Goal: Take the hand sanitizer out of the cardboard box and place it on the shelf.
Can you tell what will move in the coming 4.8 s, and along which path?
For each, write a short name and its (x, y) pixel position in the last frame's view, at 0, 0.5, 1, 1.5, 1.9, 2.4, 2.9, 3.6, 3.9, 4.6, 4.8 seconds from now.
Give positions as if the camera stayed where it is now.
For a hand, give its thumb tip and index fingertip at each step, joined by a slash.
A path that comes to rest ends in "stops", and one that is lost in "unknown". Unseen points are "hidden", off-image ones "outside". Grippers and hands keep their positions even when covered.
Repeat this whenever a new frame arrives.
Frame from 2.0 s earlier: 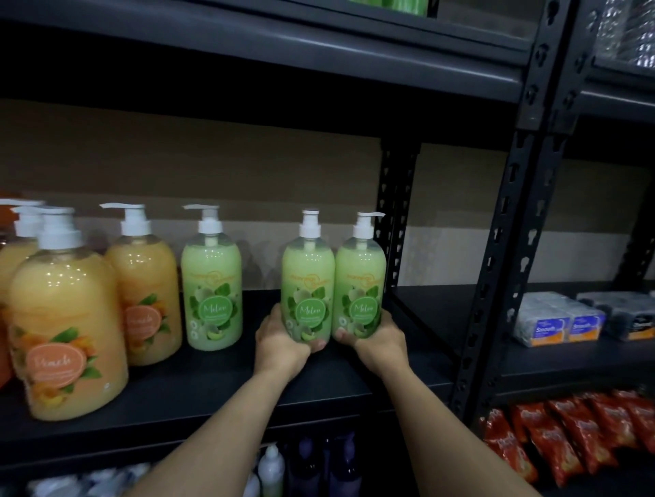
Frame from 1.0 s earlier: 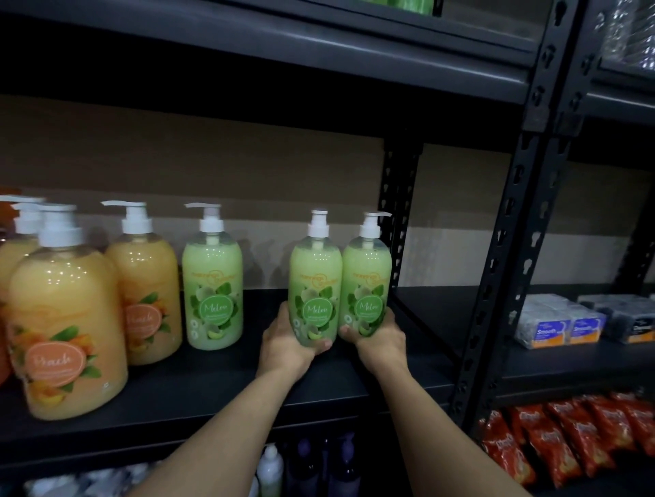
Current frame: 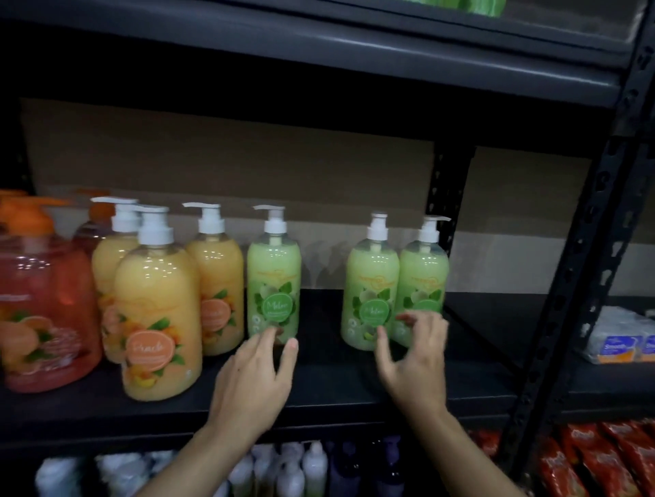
green melon pump bottle: (273, 284) (278, 283) (303, 303) (396, 319) (416, 315) stops
left hand: (295, 337)/(284, 329) (298, 381)/(246, 359) (302, 381)/(249, 330) (340, 377)/(309, 345) (341, 377)/(310, 345) (341, 376)/(310, 346) (341, 377)/(311, 346) (342, 377)/(311, 346) (342, 376)/(310, 345) (187, 311)/(100, 277) (193, 343)/(107, 301)
right hand: (380, 327)/(396, 316) (257, 322)/(294, 295) (283, 349)/(309, 320) (376, 363)/(394, 330) (389, 353)/(433, 316) (386, 360)/(435, 321) (386, 358)/(432, 323) (385, 359)/(427, 327) (384, 360)/(432, 321) (229, 313)/(282, 267) (197, 326)/(258, 288)

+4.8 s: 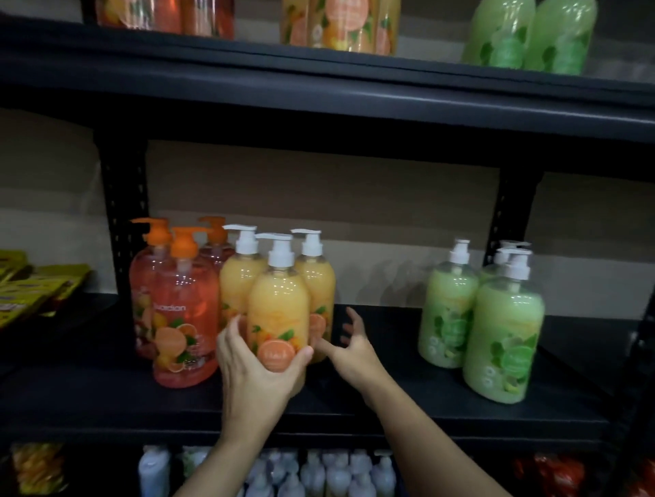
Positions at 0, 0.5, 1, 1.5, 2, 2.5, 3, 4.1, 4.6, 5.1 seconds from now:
yellow peach pump bottle: (278, 320) (280, 325) (288, 323) (308, 304) (306, 301) (307, 301) (306, 302) (300, 301) stops
yellow peach pump bottle: (316, 302) (320, 303) (357, 306) (360, 306) (359, 304) (358, 304) (359, 303) (363, 297) stops
yellow peach pump bottle: (237, 293) (237, 293) (237, 293) (237, 293) (237, 293) (237, 293) (237, 293) (237, 293) (251, 307) (293, 330)
left hand: (311, 353)/(237, 314) (304, 373)/(243, 324) (311, 366)/(255, 327) (325, 344)/(285, 314) (321, 340)/(294, 331) (324, 341)/(291, 327) (323, 343)/(286, 325) (280, 317)/(269, 308) (280, 280)/(239, 264) (331, 308)/(273, 268)
right hand: (304, 338)/(346, 305) (303, 349)/(326, 311) (335, 350)/(364, 315) (340, 343)/(368, 317) (333, 345)/(361, 320) (329, 348)/(351, 331) (331, 348)/(355, 329) (337, 362)/(362, 346) (365, 372)/(385, 348) (365, 374)/(385, 349)

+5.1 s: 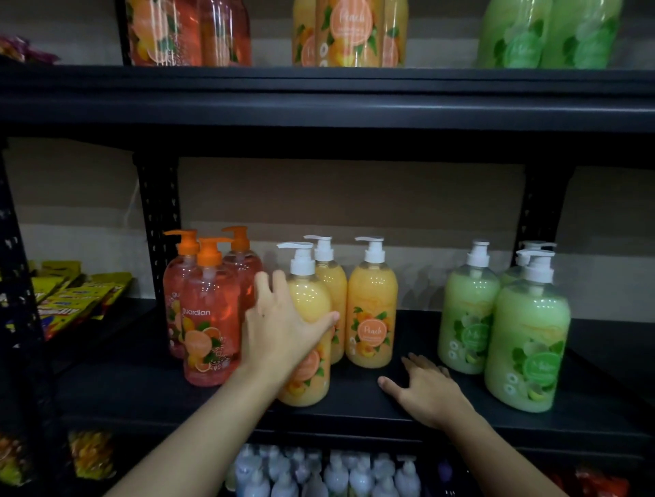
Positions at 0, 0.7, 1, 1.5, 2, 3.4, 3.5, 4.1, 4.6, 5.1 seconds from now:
yellow peach pump bottle: (305, 333) (346, 330) stops
orange grapefruit pump bottle: (211, 322) (211, 322) (211, 322) (211, 322) (211, 322) (210, 318) (216, 318) (206, 313) (197, 305) (191, 304)
orange grapefruit pump bottle: (177, 297) (177, 297) (177, 297) (177, 297) (177, 297) (174, 299) (175, 298) (153, 307) (141, 304) (138, 302)
left hand: (342, 313)/(286, 275) (363, 393)/(327, 348) (360, 391)/(334, 359) (361, 391)/(336, 361) (361, 392)/(333, 358) (183, 302)/(159, 283) (187, 310)/(166, 286) (155, 324)/(147, 303) (163, 338)/(124, 303) (159, 335)/(116, 304)
right hand: (380, 377)/(403, 353) (384, 377)/(402, 354) (383, 376)/(403, 353) (385, 375)/(403, 353) (384, 374)/(403, 353) (167, 360)/(239, 304) (176, 364)/(240, 314) (168, 354)/(230, 310) (161, 344)/(223, 307) (207, 316)/(235, 311)

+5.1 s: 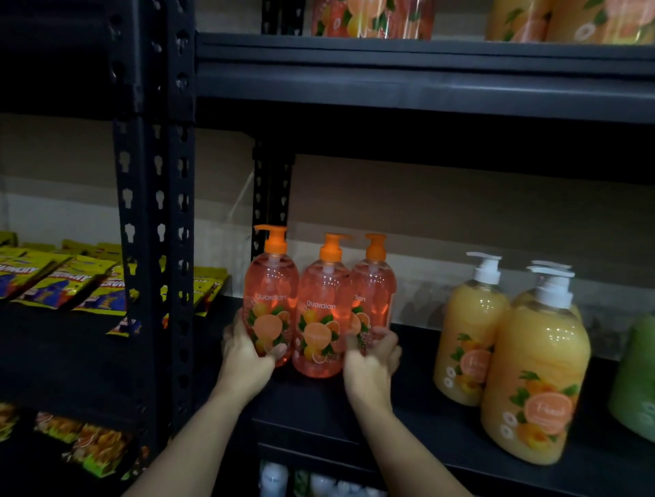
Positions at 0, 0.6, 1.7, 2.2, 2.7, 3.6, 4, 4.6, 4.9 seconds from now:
orange grapefruit pump bottle: (323, 314) (324, 312) (326, 309) (324, 308) (328, 308) (351, 309) stops
orange grapefruit pump bottle: (270, 305) (270, 301) (270, 301) (270, 301) (270, 301) (270, 301) (261, 299) (286, 335) (346, 343)
orange grapefruit pump bottle: (374, 297) (370, 307) (374, 318) (368, 316) (366, 317) (372, 317) stops
left hand: (284, 343)/(240, 304) (343, 342)/(295, 311) (340, 351)/(303, 356) (332, 348)/(300, 356) (332, 349)/(299, 357) (264, 329)/(244, 324) (270, 339)/(230, 313) (292, 382)/(253, 341) (358, 393)/(304, 342)
right hand: (343, 330)/(370, 327) (344, 344)/(380, 315) (349, 362)/(385, 331) (346, 359)/(376, 333) (345, 359)/(373, 335) (355, 383)/(381, 360) (368, 387)/(388, 366) (376, 396)/(394, 369) (377, 397)/(393, 370)

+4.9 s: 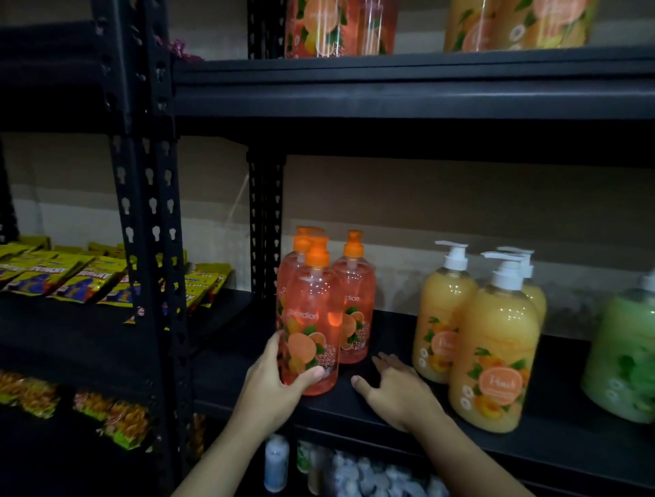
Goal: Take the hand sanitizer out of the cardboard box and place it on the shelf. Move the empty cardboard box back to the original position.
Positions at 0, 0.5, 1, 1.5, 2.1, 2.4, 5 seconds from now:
left hand: (327, 369)/(287, 327) (334, 377)/(296, 336) (334, 377)/(294, 344) (334, 376)/(294, 345) (335, 378)/(297, 348) (341, 390)/(286, 335) unknown
right hand: (353, 375)/(374, 353) (354, 374)/(373, 355) (354, 375)/(372, 357) (355, 375)/(372, 357) (354, 374)/(372, 356) (364, 366)/(375, 377) unknown

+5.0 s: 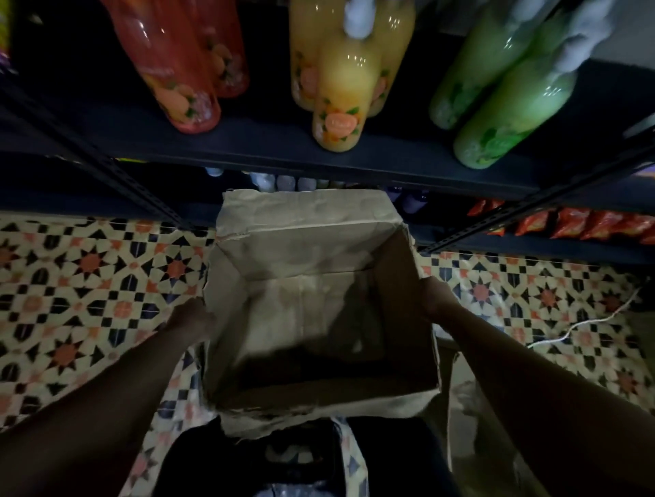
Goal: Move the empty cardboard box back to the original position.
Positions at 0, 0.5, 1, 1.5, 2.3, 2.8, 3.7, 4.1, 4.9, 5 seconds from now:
open brown cardboard box: hidden (252, 344) outside outside outside outside outside outside outside hidden

